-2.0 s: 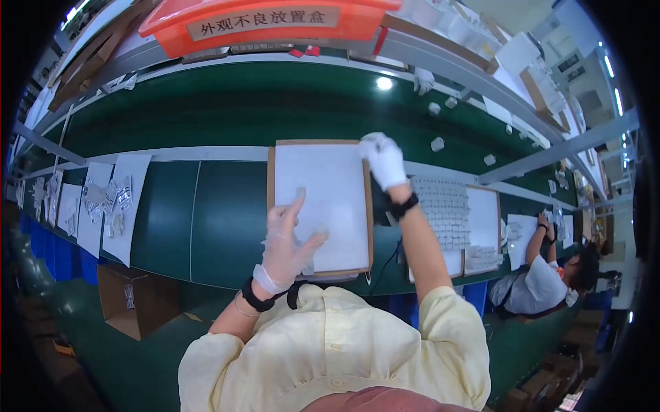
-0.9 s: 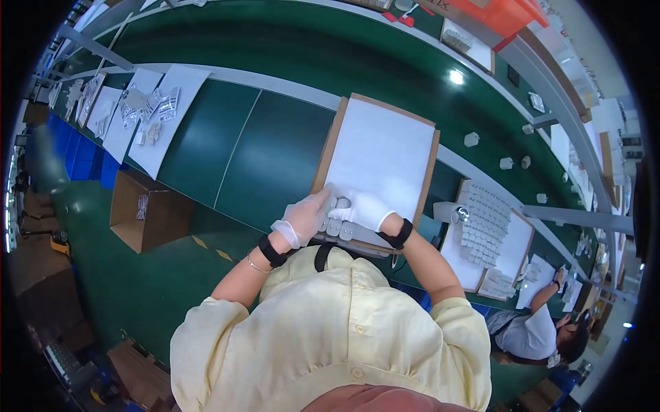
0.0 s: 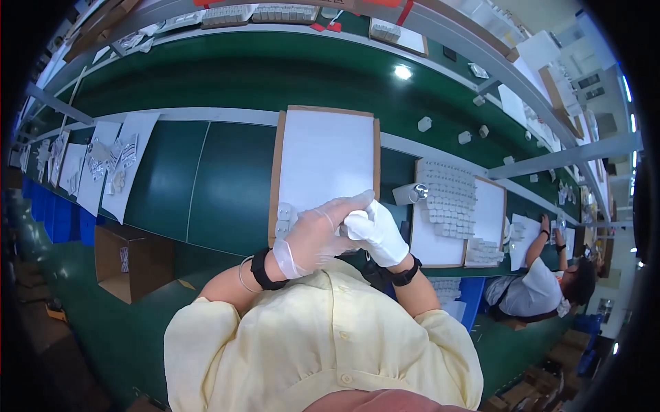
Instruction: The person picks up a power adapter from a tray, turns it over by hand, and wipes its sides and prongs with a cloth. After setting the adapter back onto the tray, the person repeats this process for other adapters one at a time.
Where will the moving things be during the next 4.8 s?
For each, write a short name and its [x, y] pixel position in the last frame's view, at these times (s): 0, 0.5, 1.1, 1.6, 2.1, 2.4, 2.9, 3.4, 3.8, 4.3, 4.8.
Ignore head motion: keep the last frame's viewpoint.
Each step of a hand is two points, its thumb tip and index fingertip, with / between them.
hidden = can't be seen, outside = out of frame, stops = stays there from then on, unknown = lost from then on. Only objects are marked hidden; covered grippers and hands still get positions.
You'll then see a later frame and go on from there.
white USB power adapter: [356, 224] [366, 239] [400, 267] [372, 249] [364, 256] [355, 247] [359, 239] [362, 236] [340, 232] [340, 190] [341, 207]
left hand: [361, 243]/[368, 201] [361, 250]/[372, 208] [356, 246]/[374, 215] [337, 196]/[366, 225] [338, 223]/[361, 217] [333, 200]/[356, 214] [346, 203]/[356, 213] [357, 212]/[369, 212] [347, 217]/[364, 220] [337, 193]/[334, 166] [347, 215]/[358, 196]
right hand: [350, 214]/[344, 206] [358, 244]/[355, 211] [347, 251]/[366, 224] [344, 249]/[367, 226] [346, 257]/[358, 243] [344, 267]/[350, 250] [386, 227]/[376, 219] [383, 222]/[377, 215] [339, 245]/[351, 212] [333, 222]/[346, 191] [343, 230]/[363, 203]

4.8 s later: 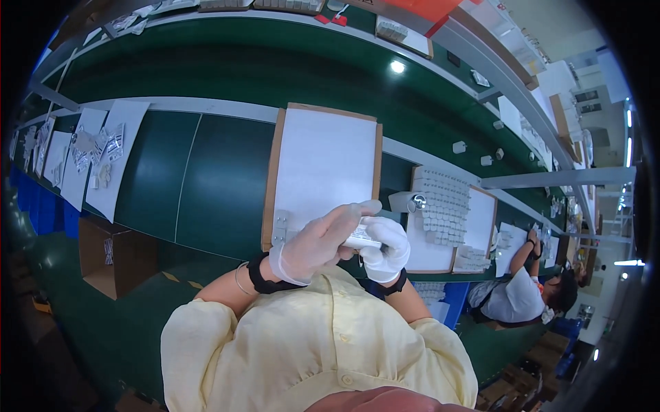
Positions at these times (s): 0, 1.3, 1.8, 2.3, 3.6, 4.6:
white USB power adapter: [361, 238] [362, 238] [368, 245] [377, 139] [429, 128] [429, 128]
white USB power adapter: hidden hidden hidden hidden [331, 228] [356, 251]
left hand: [355, 233]/[364, 211] [353, 252]/[366, 223] [350, 252]/[366, 235] [328, 204]/[327, 177] [312, 240]/[303, 197] [370, 261]/[374, 231]
right hand: [350, 248]/[373, 223] [380, 214]/[369, 213] [365, 252]/[370, 229] [375, 129]/[378, 136] [325, 229]/[325, 225] [410, 218]/[422, 201]

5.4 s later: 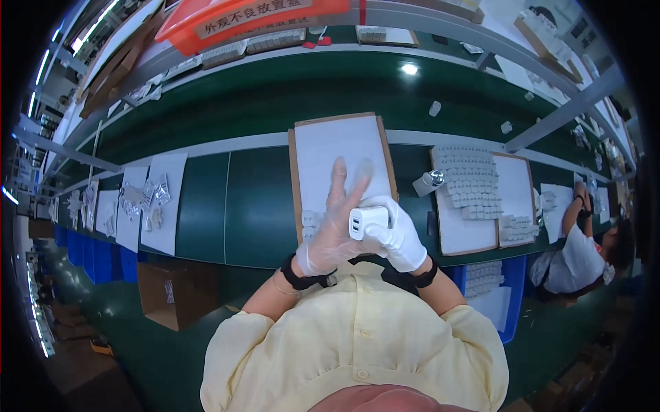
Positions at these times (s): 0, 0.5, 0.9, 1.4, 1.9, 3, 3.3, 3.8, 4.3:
white USB power adapter: [367, 222] [369, 228] [370, 238] [372, 239] [374, 230] [362, 233] [367, 233] [368, 232] [364, 236]
left hand: [382, 238]/[375, 181] [359, 209]/[378, 206] [370, 247]/[369, 208] [368, 244]/[379, 213] [370, 242]/[372, 202] [373, 251]/[378, 216] [371, 247]/[377, 207] [356, 236]/[368, 200] [368, 246]/[369, 207]
right hand: [364, 231]/[360, 211] [357, 235]/[366, 215] [367, 230]/[371, 216] [369, 242]/[378, 218] [373, 248]/[382, 211] [362, 247]/[371, 229] [371, 248]/[377, 235] [370, 250]/[379, 231] [355, 251]/[360, 229]

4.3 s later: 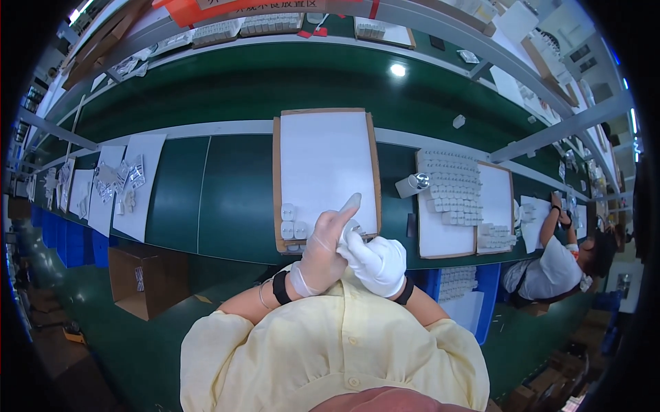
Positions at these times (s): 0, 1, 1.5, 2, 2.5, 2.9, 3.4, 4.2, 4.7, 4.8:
white USB power adapter: [350, 235] [340, 207] [410, 113] [426, 117] stops
white USB power adapter: hidden hidden hidden hidden [322, 220] [366, 225] [356, 226] [352, 237] stops
left hand: [353, 245]/[357, 206] [346, 235]/[348, 184] [284, 213]/[283, 198] [283, 214]/[283, 197] [297, 217]/[284, 186] [384, 239]/[381, 196] [370, 234]/[371, 210] [369, 257]/[373, 221] [362, 251]/[374, 219] [360, 253]/[376, 220]
right hand: [340, 250]/[347, 228] [334, 222]/[334, 205] [406, 113]/[408, 110] [313, 207]/[323, 193] [321, 216]/[324, 214] [381, 201]/[376, 194] [413, 191]/[423, 173] [382, 222]/[371, 205] [344, 234]/[341, 207] [336, 243]/[336, 210]

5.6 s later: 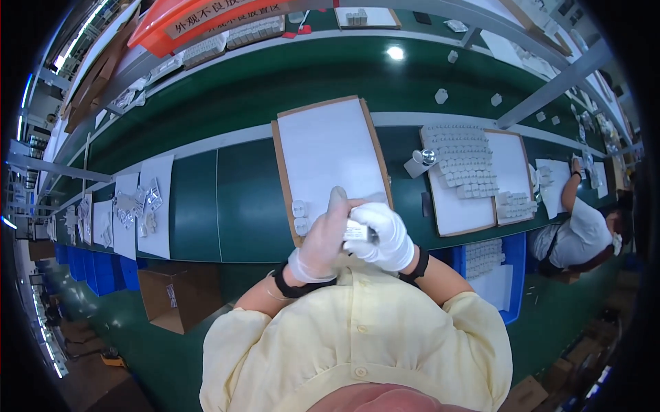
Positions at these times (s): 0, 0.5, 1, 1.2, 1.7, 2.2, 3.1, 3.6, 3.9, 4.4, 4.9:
white USB power adapter: [358, 231] [360, 216] [352, 204] [349, 204] [354, 209] [358, 196] [348, 195] [346, 177] [333, 118] [421, 92] [409, 91]
left hand: [358, 215]/[367, 190] [340, 194]/[368, 196] [335, 178]/[376, 194] [330, 185]/[365, 192] [341, 210]/[352, 187] [333, 189]/[359, 183] [337, 202]/[343, 187] [336, 186]/[337, 172] [312, 141]/[314, 136] [280, 183]/[288, 180] [290, 206]/[278, 198]
right hand: [345, 238]/[352, 215] [351, 220]/[359, 203] [351, 216]/[357, 195] [356, 221]/[360, 199] [356, 235]/[356, 217] [355, 229]/[360, 213] [366, 203]/[365, 183] [351, 180]/[351, 172] [343, 126]/[344, 116] [409, 95]/[413, 89] [295, 211]/[311, 204]

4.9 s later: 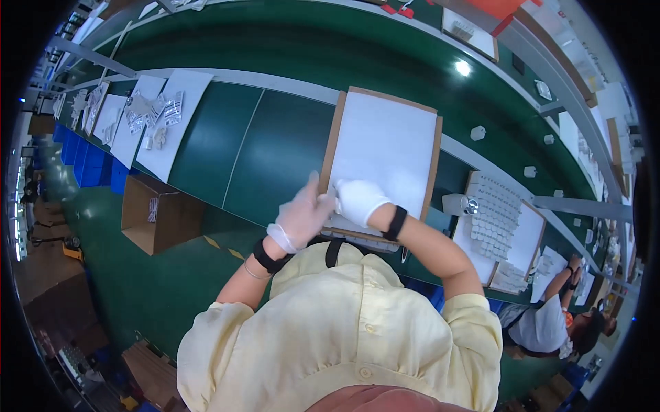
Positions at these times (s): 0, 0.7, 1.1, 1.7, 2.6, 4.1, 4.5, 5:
white USB power adapter: [339, 203] [418, 231] [420, 240] [419, 244] [433, 239] [421, 250] [416, 250] [411, 249]
left hand: [329, 196]/[316, 178] [370, 221]/[366, 193] [426, 260]/[435, 210] [416, 269]/[437, 229] [412, 280]/[443, 229] [413, 274]/[433, 241] [412, 268]/[425, 236] [410, 267]/[425, 241]
right hand: [329, 199]/[345, 197] [431, 204]/[413, 214] [436, 214]/[411, 211] [412, 245]/[399, 228] [417, 243]/[425, 219] [412, 251]/[411, 227] [417, 239]/[406, 228] [400, 249]/[404, 225]

